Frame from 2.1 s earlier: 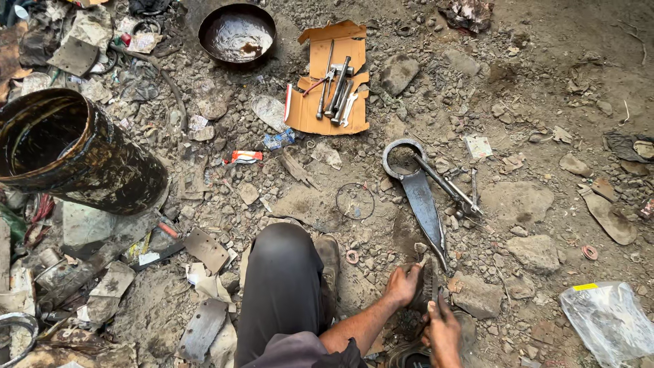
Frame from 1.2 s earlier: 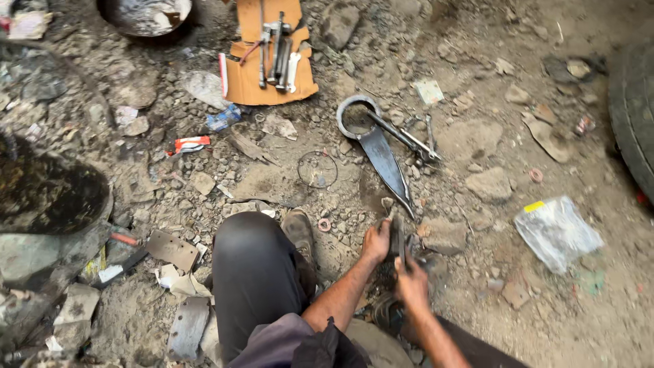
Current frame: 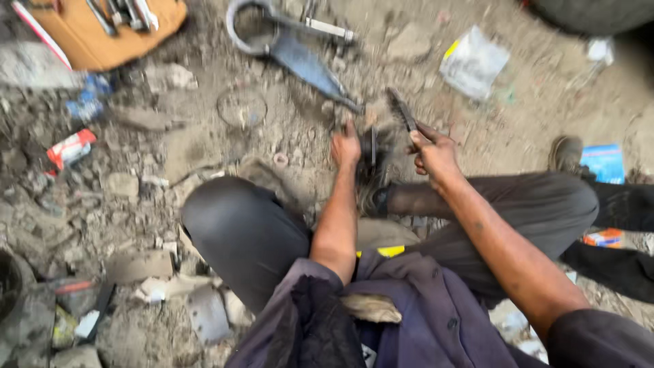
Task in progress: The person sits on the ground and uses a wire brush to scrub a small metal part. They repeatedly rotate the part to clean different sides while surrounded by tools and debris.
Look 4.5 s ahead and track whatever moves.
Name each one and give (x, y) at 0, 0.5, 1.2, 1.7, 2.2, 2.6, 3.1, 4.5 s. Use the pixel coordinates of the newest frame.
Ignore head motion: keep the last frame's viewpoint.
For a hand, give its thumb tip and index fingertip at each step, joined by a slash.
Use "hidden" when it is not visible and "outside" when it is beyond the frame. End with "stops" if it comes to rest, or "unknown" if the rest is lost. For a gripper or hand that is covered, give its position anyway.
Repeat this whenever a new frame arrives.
wire brush: (406, 118) (360, 147) (373, 159) (371, 148) (379, 115) (366, 131) (387, 118) outside
round flanged metal part: (366, 148) (350, 150) (347, 155) (342, 153) (347, 152) (350, 148) (352, 144) hidden
left hand: (349, 124)/(340, 137) (332, 134)/(336, 140) (322, 137)/(325, 139) (319, 140)/(329, 146) (320, 138)/(320, 142) (325, 133)/(328, 148) (328, 133)/(341, 142) (332, 139)/(338, 142)
right hand: (412, 138)/(413, 126) (365, 156)/(367, 146) (379, 179)/(381, 165) (377, 163)/(381, 149) (384, 134)/(393, 115) (372, 149)/(378, 156) (383, 146)/(386, 150) outside/(380, 16)

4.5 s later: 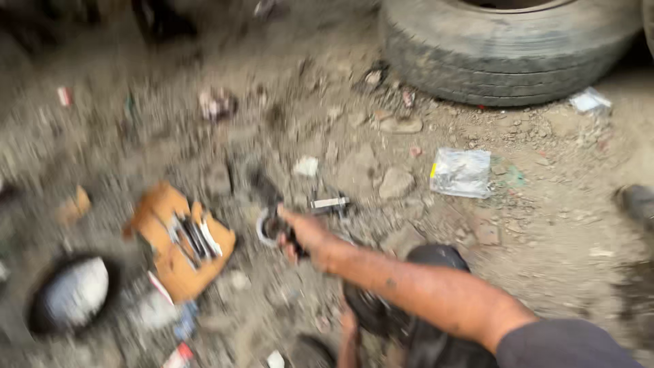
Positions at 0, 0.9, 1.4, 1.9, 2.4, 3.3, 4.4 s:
wire brush: (272, 202) (292, 184) (289, 189) (284, 205) (275, 247) (338, 227) (325, 229)
round flanged metal part: hidden hidden hidden hidden hidden (374, 329) (324, 335)
left hand: (335, 292)/(349, 289) (368, 270)/(382, 275) (361, 269)/(373, 273) (353, 266)/(365, 270) (352, 253)/(364, 257) (348, 306)/(363, 312) (291, 343)/(311, 347)
right hand: (278, 208)/(274, 230) (300, 190)/(286, 211) (301, 199)/(281, 219) (295, 210)/(273, 230) (288, 247)/(268, 268) (350, 193)/(330, 208) (324, 204)/(318, 221)

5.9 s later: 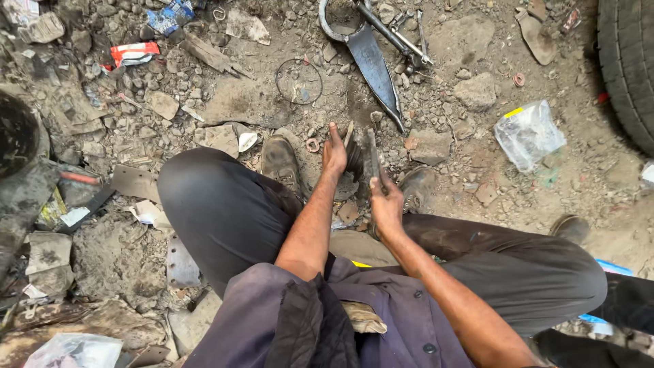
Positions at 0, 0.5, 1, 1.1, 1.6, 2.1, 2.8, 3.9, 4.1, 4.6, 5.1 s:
wire brush: (375, 162) (378, 123) (367, 146) (384, 123) (365, 158) (369, 185) (382, 118) (379, 169) (376, 150) (381, 170) (378, 141)
round flanged metal part: (354, 155) (362, 160) (360, 153) (360, 154) (352, 148) (362, 151) (361, 151) (365, 163) (363, 154) (367, 159) (363, 151)
left hand: (331, 125)/(339, 133) (348, 134)/(347, 146) (346, 131)/(349, 135) (344, 128)/(348, 133) (335, 117)/(345, 138) (349, 116)/(348, 132) (346, 118)/(343, 132) (360, 124)/(356, 136) (363, 122)/(357, 134) (366, 121)/(357, 135) (360, 117)/(359, 133)
right hand: (371, 183)/(377, 174) (389, 142)/(388, 147) (373, 155)/(374, 163) (388, 143)/(384, 138) (362, 181)/(370, 161) (372, 212)/(378, 193) (376, 143)/(382, 124) (367, 195)/(378, 172) (372, 173)/(377, 154) (371, 201)/(381, 177) (374, 166)/(381, 143)

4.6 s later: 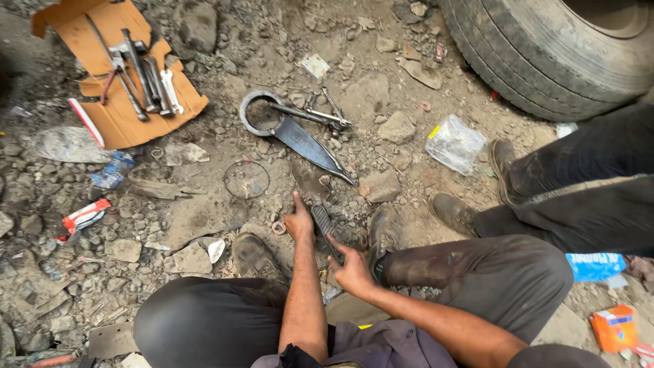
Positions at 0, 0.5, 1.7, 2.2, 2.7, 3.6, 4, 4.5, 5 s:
wire brush: (327, 231) (314, 207) (316, 213) (323, 220) (330, 220) (299, 144) (291, 122) (331, 105) (330, 78)
round flanged metal part: (315, 225) (308, 220) (316, 225) (317, 210) (319, 202) (303, 216) (280, 235) (293, 237) (302, 224)
left hand: (297, 195)/(297, 209) (291, 195)/(298, 206) (297, 202)/(298, 216) (299, 196)/(296, 204) (300, 188)/(298, 195) (265, 201)/(282, 211) (247, 220)/(263, 236) (272, 220)/(279, 223) (285, 201)/(282, 211)
right hand: (331, 262)/(330, 236) (320, 230)/(317, 208) (324, 232)/(321, 216) (330, 247)/(328, 224) (334, 246)/(331, 222) (313, 172)/(310, 132) (296, 134)/(293, 114) (322, 110)/(321, 116) (334, 105)/(333, 80)

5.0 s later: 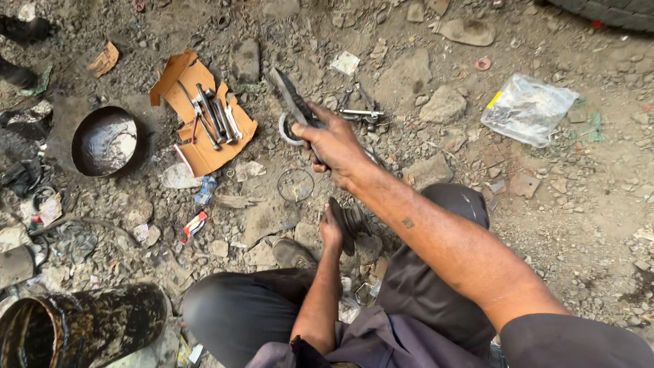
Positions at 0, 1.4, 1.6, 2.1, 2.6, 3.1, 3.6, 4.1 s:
wire brush: (294, 104) (303, 126) (333, 151) (337, 162) (335, 188) (343, 241) (320, 192) (333, 221)
round flanged metal part: (346, 224) (347, 231) (343, 236) (333, 217) (342, 224) (341, 225) (337, 217) (341, 221)
right hand: (295, 130)/(306, 102) (302, 139)/(311, 131) (324, 142)/(323, 143) (323, 145)/(329, 147) (336, 209)/(345, 180) (350, 268)/(352, 245) (327, 213)/(326, 194) (340, 244)/(339, 222)

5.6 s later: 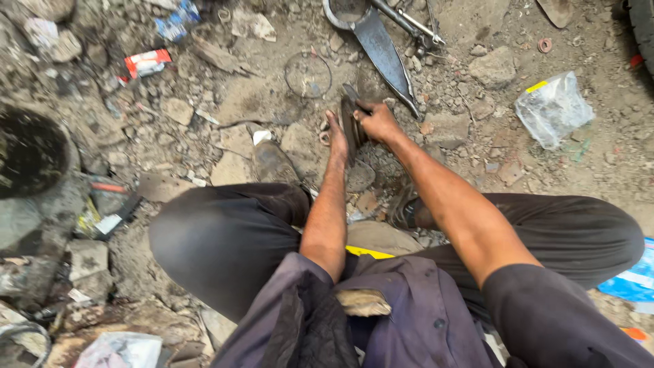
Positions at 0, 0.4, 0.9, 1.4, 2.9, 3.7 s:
wire brush: (358, 102) (357, 121) (361, 132) (379, 181) (383, 172) (373, 181)
round flanged metal part: (353, 131) (346, 132) (348, 134) (355, 130) (357, 131) (366, 123)
left hand: (326, 114)/(332, 115) (325, 116)/(334, 117) (326, 113)/(331, 112) (327, 114)/(330, 114) (332, 109)/(339, 112) (343, 95)/(348, 98)
right hand: (357, 116)/(359, 106) (359, 143)/(363, 126) (363, 159)/(366, 134) (388, 203)/(382, 179) (374, 183)/(378, 172) (363, 178)/(369, 182)

